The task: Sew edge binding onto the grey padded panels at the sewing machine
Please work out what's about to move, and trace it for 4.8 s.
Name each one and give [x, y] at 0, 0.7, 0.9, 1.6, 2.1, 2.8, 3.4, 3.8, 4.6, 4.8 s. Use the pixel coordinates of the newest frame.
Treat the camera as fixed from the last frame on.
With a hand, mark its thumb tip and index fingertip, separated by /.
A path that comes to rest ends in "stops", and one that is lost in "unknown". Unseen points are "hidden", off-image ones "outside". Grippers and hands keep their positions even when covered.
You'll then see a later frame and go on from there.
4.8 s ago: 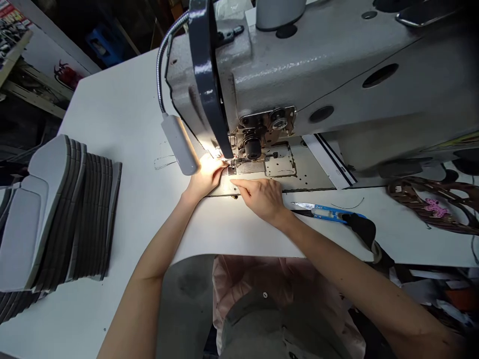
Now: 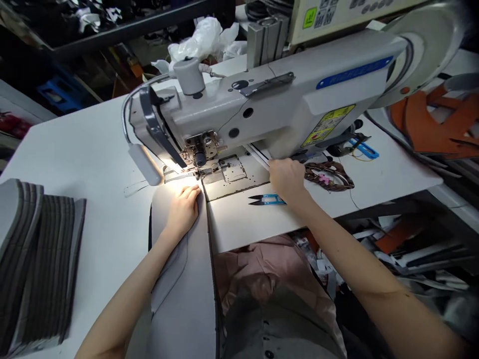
grey padded panel: [183, 274] [177, 280] [177, 278] [181, 267] [178, 252] [177, 230] [177, 215] [174, 201] [170, 193] [170, 191]
white binding strip with black edge: hidden [208, 258] [208, 256] [211, 246] [207, 232] [203, 212] [202, 201] [201, 192] [199, 184] [199, 182]
left hand: [193, 198]/[203, 192] [191, 202]/[203, 194] [196, 203]/[204, 192] [200, 199]/[203, 198] [200, 195]/[202, 199] [200, 194]/[204, 194] stops

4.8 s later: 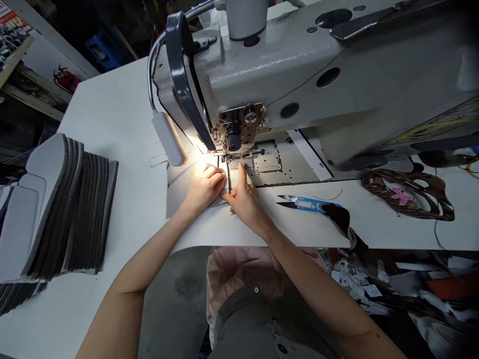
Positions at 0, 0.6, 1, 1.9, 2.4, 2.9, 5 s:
grey padded panel: [192, 170] [192, 168] [192, 164] [192, 152] [192, 147] [192, 148] hidden
left hand: [225, 177]/[224, 182] [222, 190]/[228, 190] [217, 183]/[227, 182] [214, 169]/[222, 169] [215, 162]/[220, 163] [214, 162]/[219, 166] [408, 301]/[419, 311]
right hand: [226, 195]/[238, 165] [229, 194]/[241, 164] [229, 185]/[240, 156] [229, 168]/[237, 157] [236, 183]/[243, 163] [235, 183]/[241, 166] unknown

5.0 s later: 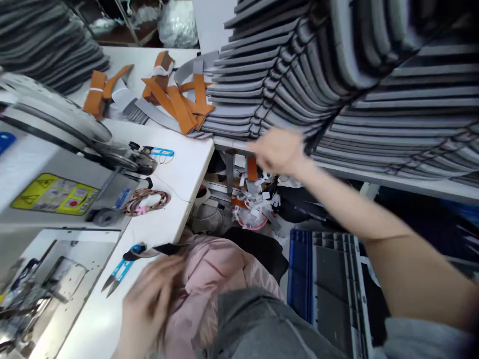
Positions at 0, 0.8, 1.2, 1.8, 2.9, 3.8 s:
bundle of white binding strips: hidden hidden hidden [239, 218] [238, 206] [247, 211]
left hand: [170, 279]/[184, 270] [203, 274]/[211, 270] [211, 271]/[219, 268] [246, 209]/[243, 210] [222, 166]/[222, 172] [234, 201]/[225, 186]

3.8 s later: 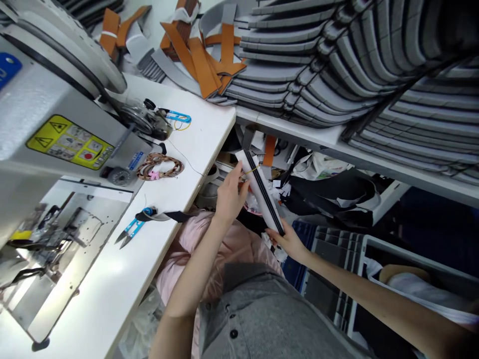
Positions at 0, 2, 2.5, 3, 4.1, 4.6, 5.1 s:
bundle of white binding strips: [260, 193] hidden [102, 224] stops
orange fabric strip: hidden [182, 57] [26, 154] hidden hidden hidden hidden
right hand: [265, 229]/[267, 222] [189, 85]/[192, 82] unknown

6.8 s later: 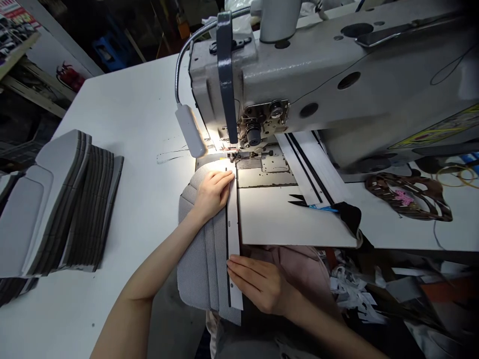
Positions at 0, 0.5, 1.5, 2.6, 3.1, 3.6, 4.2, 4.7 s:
grey padded panel: [207, 239] [209, 233] [208, 211] [207, 187] [209, 175] stops
white binding strip with black edge: [234, 235] [234, 230] [232, 207] [232, 187] [233, 179] [233, 175] stops
left hand: [228, 184]/[237, 176] [229, 185]/[235, 182] [231, 190]/[239, 180] [229, 186]/[239, 180] [231, 187]/[238, 181] [232, 196]/[238, 193] [227, 200]/[238, 197] [226, 202]/[240, 197]
right hand: [236, 278]/[228, 275] [247, 268]/[244, 272] [240, 242]/[234, 215] [233, 226]/[233, 201] [232, 212]/[238, 181] [238, 210]/[235, 211] [246, 207]/[238, 212] [247, 212]/[241, 215]

